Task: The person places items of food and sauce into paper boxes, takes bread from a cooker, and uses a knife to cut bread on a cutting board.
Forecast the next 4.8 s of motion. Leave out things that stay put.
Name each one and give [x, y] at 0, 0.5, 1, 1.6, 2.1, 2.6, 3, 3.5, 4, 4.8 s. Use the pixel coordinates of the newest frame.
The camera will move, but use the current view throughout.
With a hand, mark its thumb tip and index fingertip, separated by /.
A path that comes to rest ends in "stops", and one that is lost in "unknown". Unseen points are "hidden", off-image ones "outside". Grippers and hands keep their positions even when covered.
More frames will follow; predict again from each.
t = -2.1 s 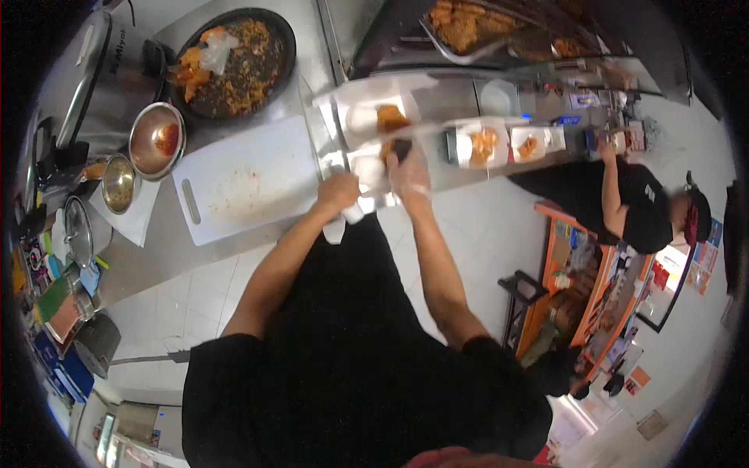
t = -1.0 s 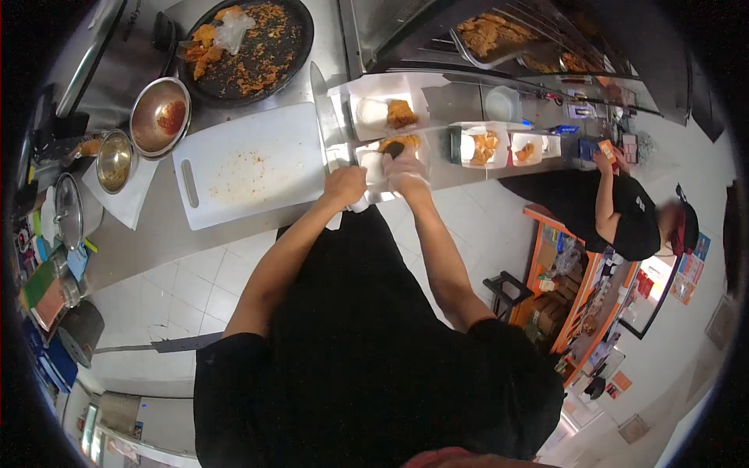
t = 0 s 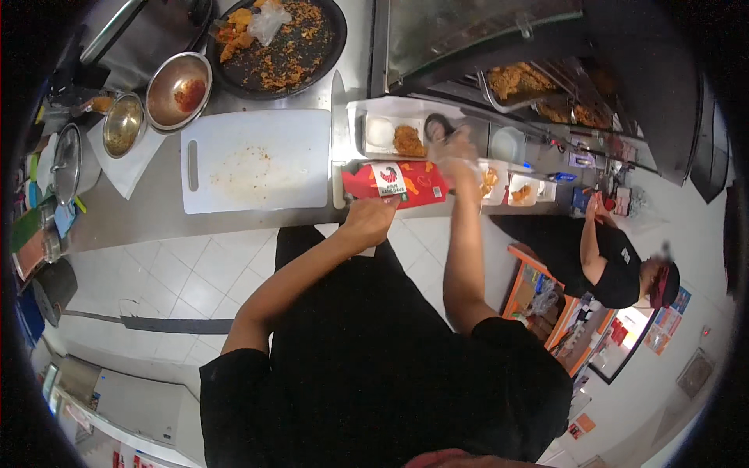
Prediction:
black stone pestle: [439, 130] [414, 137] [253, 69] [253, 78] stops
red-lidded paper meal box: [396, 186] [394, 186] [401, 181] [415, 188] [431, 199] [408, 187] [414, 191] [402, 185] [401, 183] [413, 181]
small white paper napkin: [366, 250] [364, 250] [351, 235] [335, 215] hidden hidden hidden hidden hidden hidden
left hand: [382, 213]/[394, 198] [382, 211]/[398, 189] [350, 210]/[345, 183] [324, 218]/[325, 198] [387, 181]/[382, 174] [368, 168]/[367, 163] [379, 165]/[376, 161] [373, 163]/[374, 156] [359, 178]/[349, 163] [366, 164]/[355, 155]
right hand: [439, 124]/[455, 140] [412, 130]/[424, 128] [270, 71]/[301, 70] [380, 218]/[376, 212] [441, 224]/[435, 225] [449, 219]/[445, 220] [453, 222]/[449, 223] [452, 220]/[446, 222] [451, 232]/[448, 235] [474, 223]/[469, 226]

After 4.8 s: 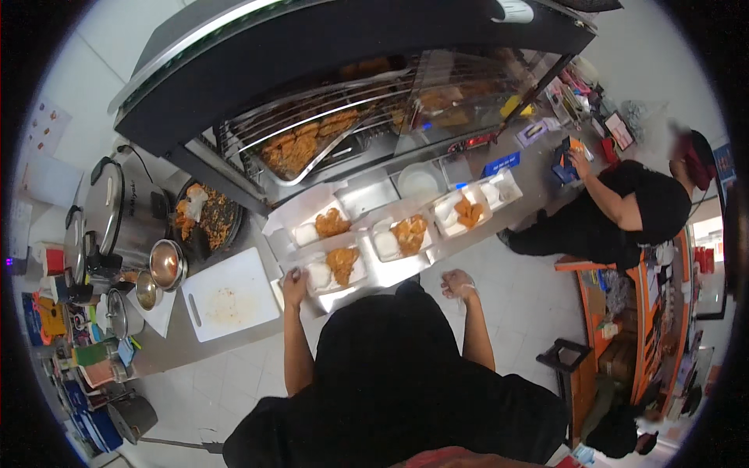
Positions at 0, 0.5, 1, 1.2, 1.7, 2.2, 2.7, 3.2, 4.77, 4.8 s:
red-lidded paper meal box: [334, 270] [357, 251] stops
left hand: [305, 273]/[299, 270] [304, 283]/[291, 286] [490, 46]/[462, 18] [487, 26]/[462, 2] [453, 67]/[427, 45] [334, 366]/[326, 351] [283, 410]/[273, 406] [183, 400]/[181, 394] [49, 281]/[51, 279] [46, 281]/[48, 278]
right hand: [442, 273]/[442, 277] [468, 280]/[463, 285] [482, 274]/[479, 277] [482, 275]/[478, 279] [486, 293]/[483, 294] [452, 291]/[452, 292] [359, 313]/[364, 315] [300, 359]/[302, 352] [70, 279]/[71, 276] [69, 280]/[71, 277]

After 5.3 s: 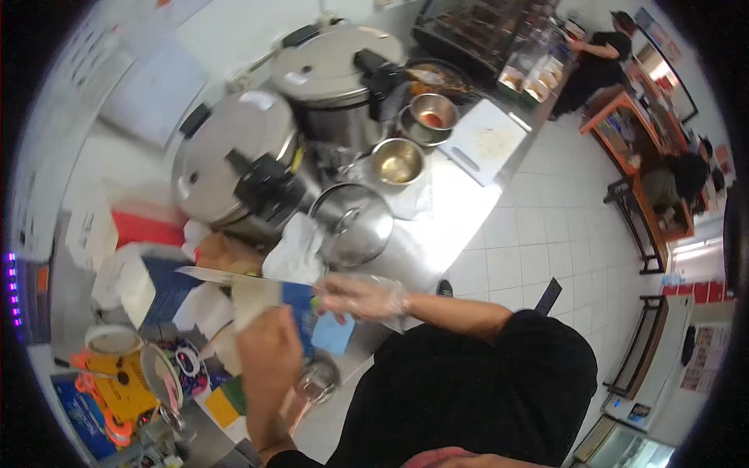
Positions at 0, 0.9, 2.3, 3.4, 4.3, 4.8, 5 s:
blue and white paper box: [272, 314] [452, 191] [454, 182] stops
steel rice cooker lid with black handle: [337, 64] [325, 67] [317, 9] [335, 63] stops
wrapped white rice ball: hidden hidden [353, 89] [453, 190] [443, 196] stops
golden fried fillet: hidden hidden hidden hidden hidden [533, 9] [539, 24]
left hand: [286, 313]/[285, 318] [381, 78]/[370, 66] outside [442, 212]/[445, 225] [507, 239]/[509, 250] [516, 232]/[519, 241] [517, 239]/[521, 249]
right hand: [322, 300]/[319, 302] [471, 179]/[476, 177] [350, 88]/[342, 93] [463, 187]/[458, 183] outside [537, 8]/[531, 7] [546, 28]/[538, 26]

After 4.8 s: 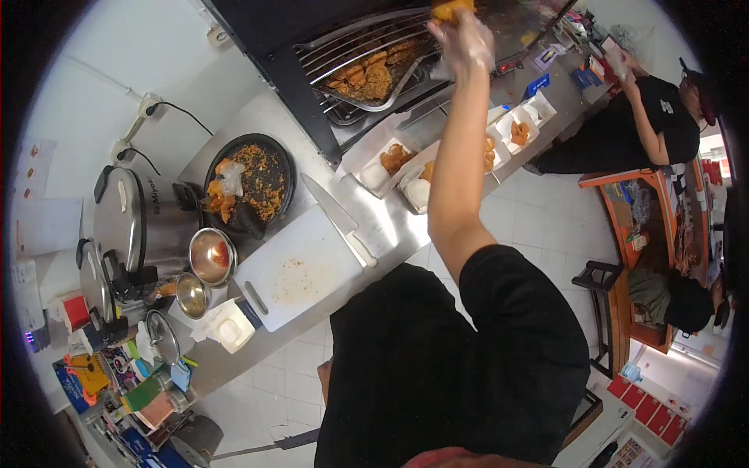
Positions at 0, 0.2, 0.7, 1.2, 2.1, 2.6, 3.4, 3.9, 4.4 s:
white-handled knife: [341, 221] [341, 221] [341, 221] [357, 215] [305, 287] [305, 289] [313, 281] [324, 275] [325, 270]
golden fried fillet: [452, 9] [429, 59] [314, 272] [320, 265] stops
left hand: [339, 360]/[340, 369] [342, 364]/[345, 373] [304, 358]/[310, 368] [266, 336]/[265, 347] [295, 237]/[295, 241] [291, 241]/[292, 246] [299, 235]/[299, 236] [313, 228]/[312, 230] [309, 222]/[309, 224]
right hand: [461, 7]/[450, 5] [443, 72]/[430, 64] [316, 269]/[323, 265] [376, 238]/[386, 233] [329, 300]/[349, 307] [327, 300]/[347, 305] [333, 296]/[352, 300] [343, 288]/[359, 298] [344, 285]/[364, 296]

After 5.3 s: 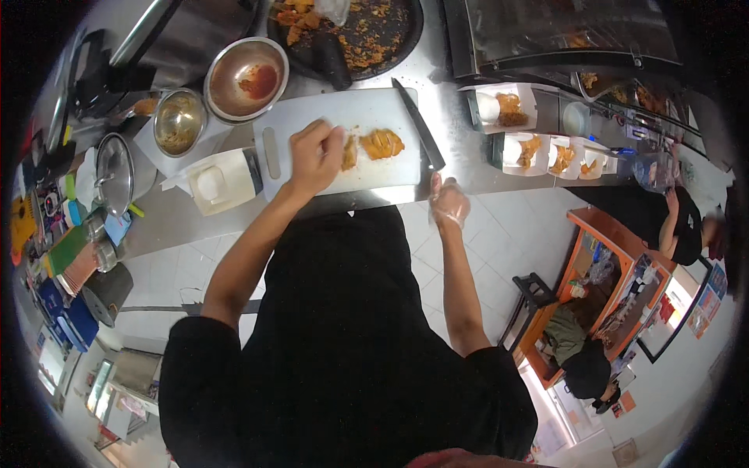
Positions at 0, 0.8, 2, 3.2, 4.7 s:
blue and white paper box: [222, 183] [222, 183] [224, 183] [279, 181] [310, 227]
wrapped white rice ball: [209, 185] [209, 185] [210, 187] [263, 181] [287, 221]
golden fried fillet: [380, 144] [352, 138] [248, 170] [297, 174] [326, 206]
left hand: [339, 129]/[327, 144] [186, 204]/[195, 216] [203, 184]/[211, 188] [247, 179]/[259, 180] [261, 210]/[279, 204]
right hand: [439, 176]/[446, 189] [331, 157]/[349, 126] [261, 184]/[264, 168] [294, 170]/[305, 157] [349, 252]/[339, 236]

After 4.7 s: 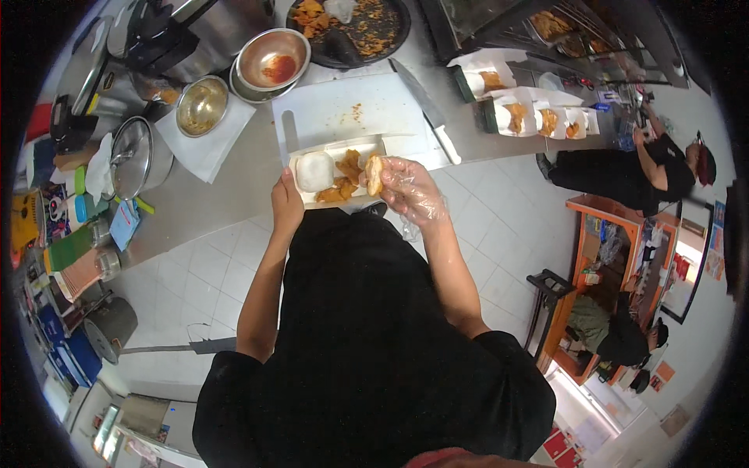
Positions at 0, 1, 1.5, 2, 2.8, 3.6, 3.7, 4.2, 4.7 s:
blue and white paper box: [338, 173] [386, 214] [396, 214] [416, 215] [427, 131] [461, 119] [461, 117] [457, 128] [451, 131]
wrapped white rice ball: [314, 172] [362, 208] [372, 208] [400, 211] [410, 135] [447, 122] [446, 121] [445, 133] [439, 139]
golden fried fillet: [346, 173] [394, 211] [403, 210] [424, 213] [434, 134] [466, 119] [466, 116] [461, 120] [454, 123]
slice of fried fillet: [374, 174] [520, 416] [532, 412] [450, 215] hidden hidden hidden hidden hidden
left hand: [286, 169]/[301, 172] [324, 198]/[340, 199] [336, 198]/[347, 199] [370, 199]/[373, 198] [388, 128]/[390, 134] [425, 117]/[422, 125] [424, 118]/[422, 124] [426, 132]/[420, 134] [419, 139]/[414, 144]
right hand: [384, 171]/[370, 169] [509, 374]/[485, 347] [523, 392]/[514, 364] [459, 212]/[461, 207] [481, 188]/[479, 189] [432, 164]/[431, 156] [435, 165]/[431, 162] [473, 139]/[468, 138] [472, 141]/[466, 137]

